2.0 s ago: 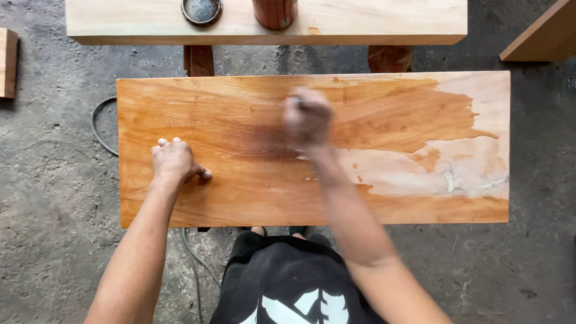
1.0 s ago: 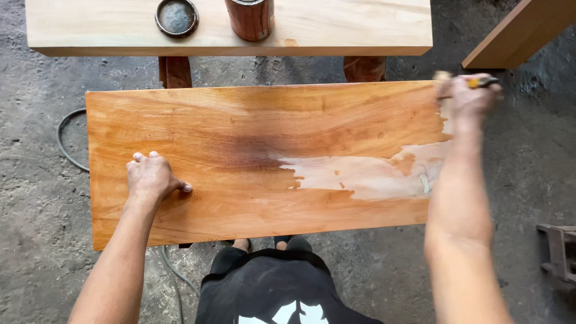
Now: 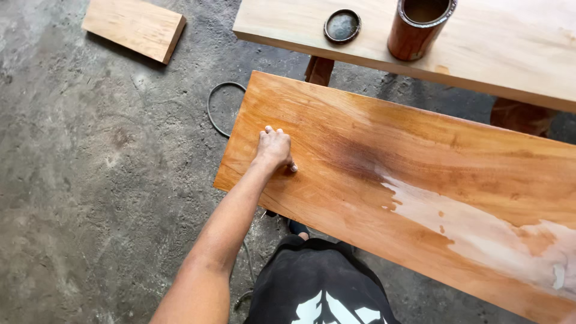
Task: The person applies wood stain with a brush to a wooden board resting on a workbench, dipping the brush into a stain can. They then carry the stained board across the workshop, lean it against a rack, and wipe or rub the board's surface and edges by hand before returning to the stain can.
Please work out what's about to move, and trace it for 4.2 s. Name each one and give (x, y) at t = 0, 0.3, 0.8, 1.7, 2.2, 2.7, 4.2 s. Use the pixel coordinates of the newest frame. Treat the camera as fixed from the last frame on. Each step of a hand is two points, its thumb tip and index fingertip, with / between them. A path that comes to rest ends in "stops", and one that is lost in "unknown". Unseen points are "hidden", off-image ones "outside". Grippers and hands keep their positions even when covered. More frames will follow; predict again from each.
paintbrush with yellow and black handle: (458, 187) (357, 178) (422, 202) (528, 290) outside outside outside
left hand: (292, 164)/(280, 144) (291, 162)/(281, 141) (288, 159)/(276, 137) (290, 164)/(279, 139) (293, 164)/(277, 138) (353, 197)/(352, 146) (353, 208)/(348, 171)
right hand: (538, 220)/(540, 216) (379, 183)/(380, 178) (414, 204)/(412, 198) (499, 264)/(486, 261) (558, 304)/(546, 298) outside outside

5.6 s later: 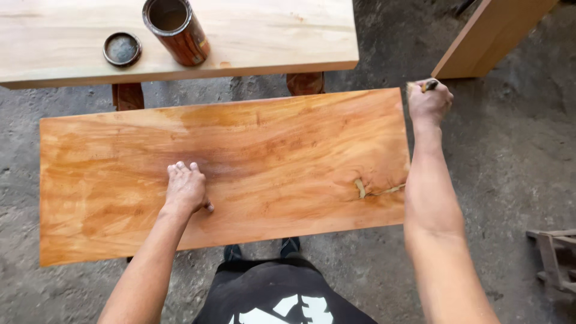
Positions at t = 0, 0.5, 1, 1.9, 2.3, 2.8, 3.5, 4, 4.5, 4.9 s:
paintbrush with yellow and black handle: (421, 87) (418, 177) (445, 185) (412, 184) (118, 236) (167, 241) (171, 139) (240, 100) (23, 134) (43, 156)
left hand: (210, 210)/(192, 173) (211, 209)/(190, 169) (210, 208)/(189, 169) (178, 230)/(157, 212) (66, 238)/(38, 235) (59, 246)/(65, 239) (60, 223)/(48, 220) (58, 225)/(44, 221) (31, 235)/(5, 235) (36, 245)/(7, 240)
right hand: (409, 76)/(406, 80) (417, 164)/(412, 170) (436, 182)/(437, 179) (395, 178)/(392, 178) (136, 243)/(130, 239) (166, 244)/(166, 241) (164, 135)/(166, 136) (231, 93)/(233, 93) (26, 141)/(36, 137) (55, 172)/(59, 161)

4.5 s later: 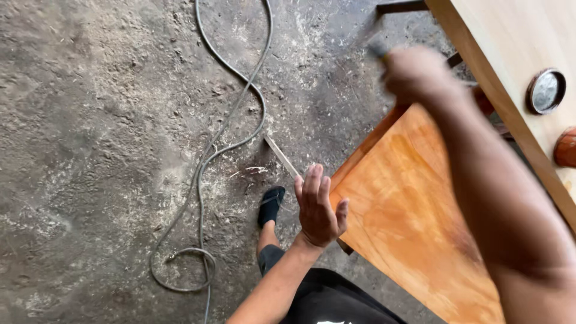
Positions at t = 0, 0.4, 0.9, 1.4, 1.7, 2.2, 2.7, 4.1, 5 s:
paintbrush with yellow and black handle: (389, 65) (371, 96) (522, 163) outside outside outside outside outside outside
left hand: (346, 199)/(325, 176) (347, 216)/(324, 183) (334, 197)/(316, 170) (373, 267)/(365, 250) (444, 319)/(451, 292) (450, 322)/(455, 291) outside (524, 299)/(505, 301) (543, 317)/outside
right hand: (389, 77)/(393, 78) (369, 126)/(376, 114) (516, 157)/(521, 163) outside outside outside outside outside outside

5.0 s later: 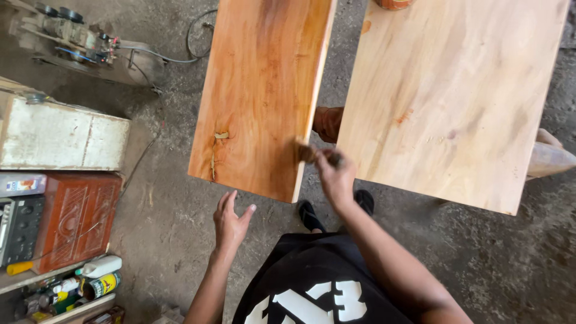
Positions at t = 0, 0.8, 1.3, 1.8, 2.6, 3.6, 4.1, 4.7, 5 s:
paintbrush with yellow and black handle: (317, 156) (346, 17) (349, 101) (553, 118) (475, 112) outside outside outside outside
open red-brown stain can: (394, 4) (394, 4) (394, 4) (394, 4) outside outside stops
left hand: (254, 205)/(233, 189) (276, 191)/(246, 160) (276, 190)/(246, 161) (369, 69)/(342, 20) outside (294, 112)/(260, 77) (295, 113)/(261, 79) (297, 117)/(262, 83) (298, 118)/(262, 85)
right hand: (318, 139)/(318, 142) (337, 5)/(338, 3) (351, 96)/(353, 93) outside (503, 113)/(492, 107) outside outside outside outside

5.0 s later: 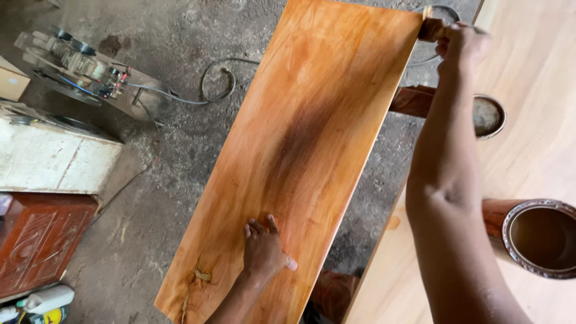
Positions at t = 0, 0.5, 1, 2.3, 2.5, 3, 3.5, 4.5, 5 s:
paintbrush with yellow and black handle: (445, 31) (438, 36) hidden outside outside (119, 321) (150, 273) (249, 152) (291, 57)
left hand: (296, 269)/(264, 215) (296, 268)/(266, 214) (298, 252)/(270, 207) outside outside outside (87, 276)/(90, 263) (132, 158)/(138, 146) (189, 93)/(195, 88)

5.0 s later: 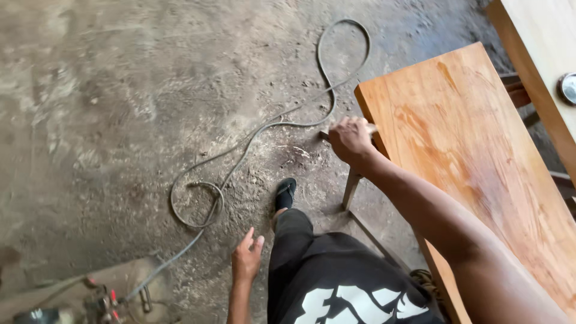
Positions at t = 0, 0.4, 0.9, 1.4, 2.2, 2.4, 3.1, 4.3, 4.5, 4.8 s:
paintbrush with yellow and black handle: (364, 129) (381, 112) (403, 90) (393, 109) outside outside outside hidden hidden hidden
left hand: (262, 237)/(251, 226) (244, 177)/(238, 173) (262, 163)/(257, 162) (273, 138)/(267, 133) (329, 212)/(330, 193) (353, 222)/(358, 213) outside outside outside outside
right hand: (340, 135)/(343, 129) (337, 78)/(340, 76) (400, 64)/(402, 67) (405, 116)/(406, 109) outside (534, 303)/(554, 298) outside outside outside outside

